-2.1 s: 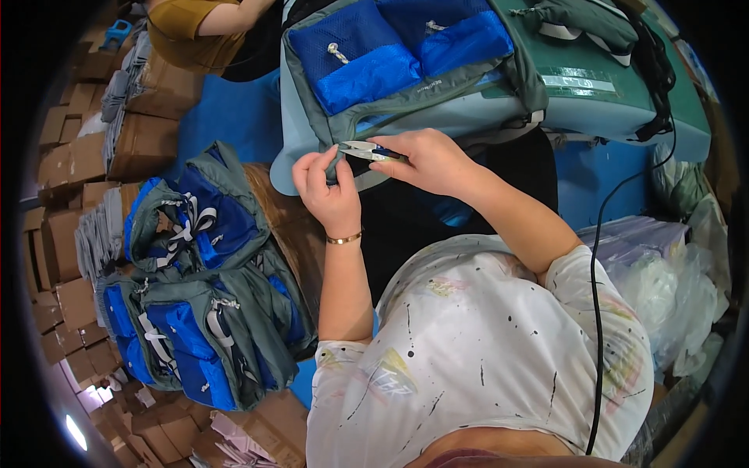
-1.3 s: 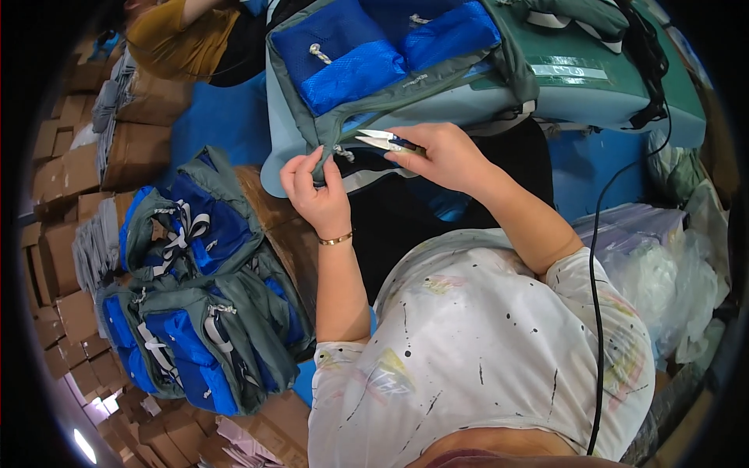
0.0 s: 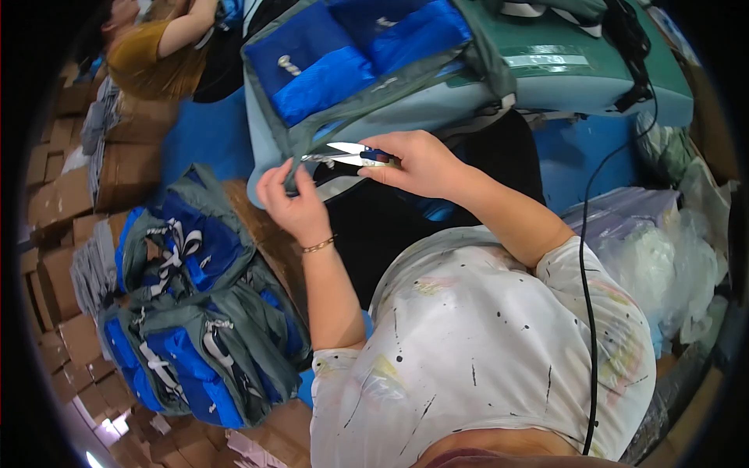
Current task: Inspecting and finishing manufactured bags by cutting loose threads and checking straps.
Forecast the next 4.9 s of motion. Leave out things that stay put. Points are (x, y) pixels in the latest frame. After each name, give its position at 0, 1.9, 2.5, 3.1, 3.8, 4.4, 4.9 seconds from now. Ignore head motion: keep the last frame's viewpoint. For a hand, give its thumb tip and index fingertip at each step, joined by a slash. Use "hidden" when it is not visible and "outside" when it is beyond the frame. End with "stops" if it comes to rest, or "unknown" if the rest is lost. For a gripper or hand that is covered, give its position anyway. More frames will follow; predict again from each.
grey-green shoulder bag with blue mesh pockets: (365, 68) (365, 80) (363, 62) (373, 68) (372, 68) (384, 66) hidden
thread snips with blue and yellow handles: (363, 156) (533, 38) (533, 38) (533, 38) (524, 37) (501, 139) (495, 135)
left hand: (301, 168)/(288, 162) (296, 199)/(299, 192) (276, 160)/(249, 158) (470, 116)/(462, 105) (475, 121)/(465, 121) (475, 122)/(471, 120) unknown
right hand: (368, 174)/(365, 146) (343, 165)/(355, 179) (458, 119)/(440, 116) (499, 103)/(510, 82) (531, 49)/(533, 42) (498, 150)/(507, 132) (495, 149)/(503, 130)

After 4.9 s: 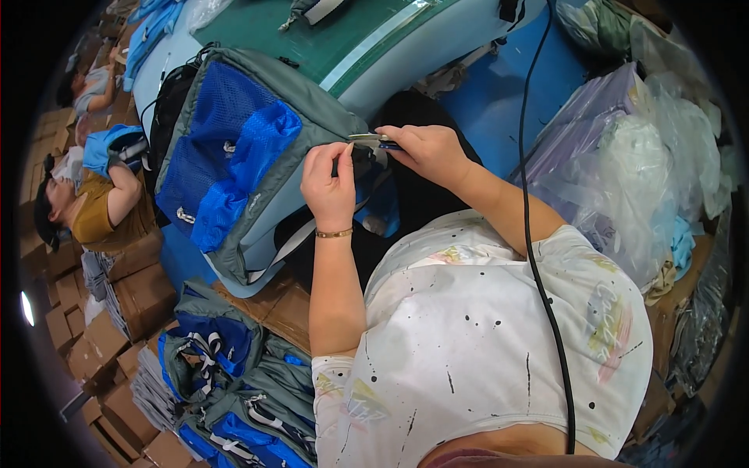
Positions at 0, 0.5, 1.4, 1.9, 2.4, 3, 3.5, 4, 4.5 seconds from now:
right hand: (393, 152)/(385, 132) (393, 152)/(385, 132) (391, 154)/(384, 134) (390, 154)/(382, 133) (391, 152)/(383, 134) (391, 156)/(382, 137) (390, 155)/(381, 135) (391, 151)/(381, 130) (370, 149)/(379, 131)

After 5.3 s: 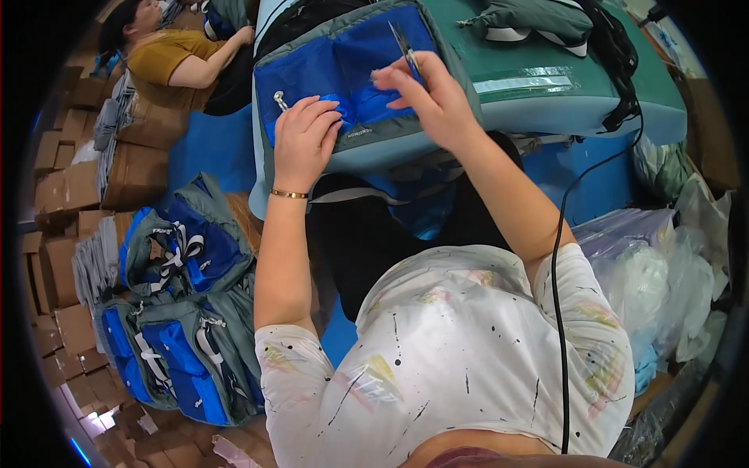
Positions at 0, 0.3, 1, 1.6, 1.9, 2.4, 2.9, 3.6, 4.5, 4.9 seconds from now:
thread snips with blue and yellow handles: (408, 56) (427, 66) (448, 74) (440, 68) (447, 73) (488, 90) (507, 99) (526, 109) (499, 79) (483, 58)
left hand: (334, 123)/(335, 114) (315, 143)/(318, 134) (326, 143)/(321, 130) (345, 136)/(344, 120) (346, 138)/(343, 125) (344, 139)/(342, 126) (371, 104)/(362, 92) (259, 99)/(253, 104) (284, 124)/(278, 116) (434, 102)/(409, 80)
right hand: (402, 77)/(400, 70) (415, 79)/(415, 75) (434, 81)/(428, 74) (432, 78)/(427, 75) (437, 79)/(430, 75) (477, 95)/(470, 87) (496, 107)/(502, 97) (510, 115)/(516, 107) (496, 92)/(505, 70) (490, 66)/(492, 49)

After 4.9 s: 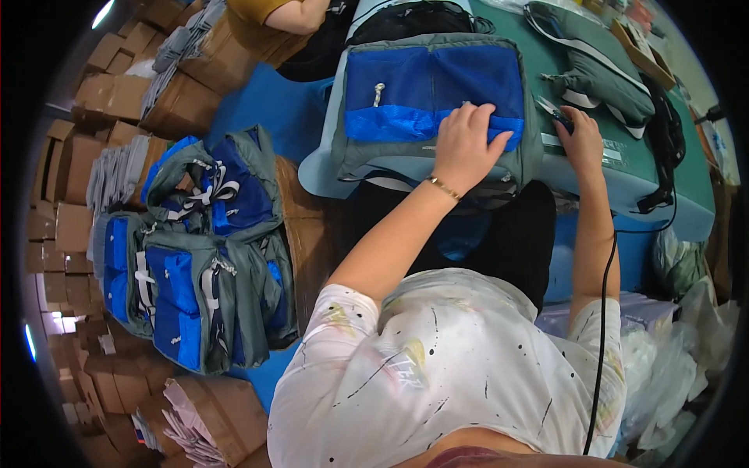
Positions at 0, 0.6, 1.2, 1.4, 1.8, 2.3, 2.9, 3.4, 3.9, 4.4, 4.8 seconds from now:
grey-green shoulder bag with blue mesh pockets: (433, 105) (433, 105) (433, 105) (433, 105) (430, 104) (433, 114) (443, 112) (434, 111) (414, 157) (413, 234) (429, 216)
left hand: (506, 137)/(492, 111) (488, 126)/(475, 87) (469, 126)/(456, 89) (472, 131)/(460, 92) (487, 148)/(477, 110) (361, 212)/(338, 202) (366, 185)/(358, 175) (312, 230)/(313, 198) (178, 297)/(163, 277) (203, 213)/(199, 169) (289, 194)/(292, 169)
right hand: (558, 122)/(565, 108) (560, 121)/(568, 112) (557, 120)/(565, 113) (561, 122)/(568, 112) (506, 192)/(524, 179) (483, 204)/(497, 189) (488, 212)/(493, 204) (492, 230)/(493, 219) (608, 265)/(619, 223) (653, 201)/(623, 139) (605, 192)/(580, 165)

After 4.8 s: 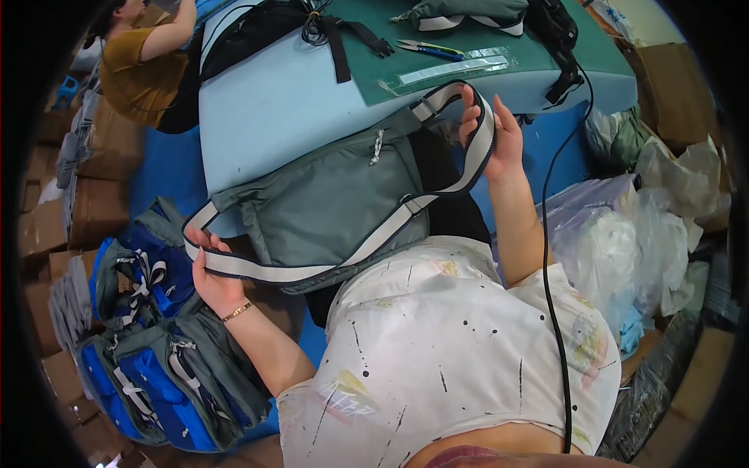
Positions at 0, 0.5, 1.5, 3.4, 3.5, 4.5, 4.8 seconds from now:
left hand: (201, 253)/(193, 229) (221, 263)/(199, 267) (366, 230)/(353, 204) (338, 235)/(324, 209) (344, 243)/(331, 217) (395, 247)/(389, 225) (390, 244)/(387, 219)
right hand: (499, 100)/(461, 87) (502, 113)/(473, 101) (378, 150)/(386, 137) (426, 203)/(427, 187) (427, 214)/(429, 197) (407, 224)/(409, 206) (414, 238)/(397, 203)

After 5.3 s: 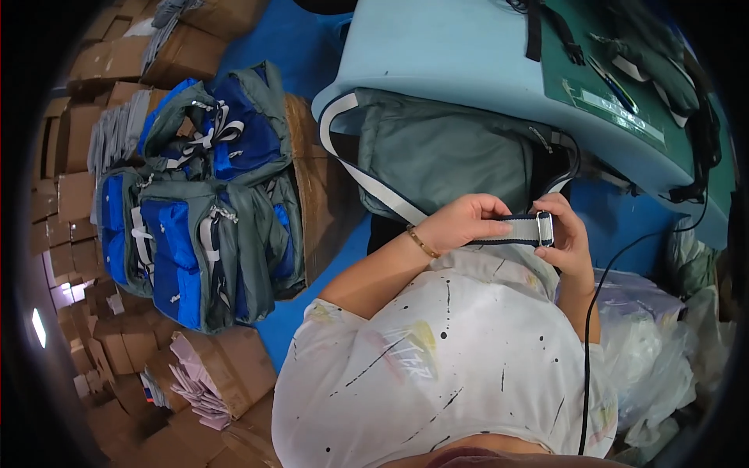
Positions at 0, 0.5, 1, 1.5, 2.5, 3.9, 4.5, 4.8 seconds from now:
grey-green shoulder bag with blue mesh pockets: (445, 158) (440, 153) (439, 152) (440, 158) (439, 157) (435, 170) stops
left hand: (505, 230)/(511, 222) (510, 228)/(515, 195) (525, 258)/(548, 210) (477, 182)/(471, 147) (494, 234)/(509, 208) (394, 171)/(392, 144) (269, 118)/(263, 114) (267, 114)/(262, 113)
right hand: (535, 257)/(534, 207) (522, 253)/(524, 208) (529, 257)/(547, 219) (705, 295)/(712, 241) (504, 223)/(517, 214) (462, 216)/(451, 184) (461, 220)/(451, 190) (463, 222)/(451, 190)

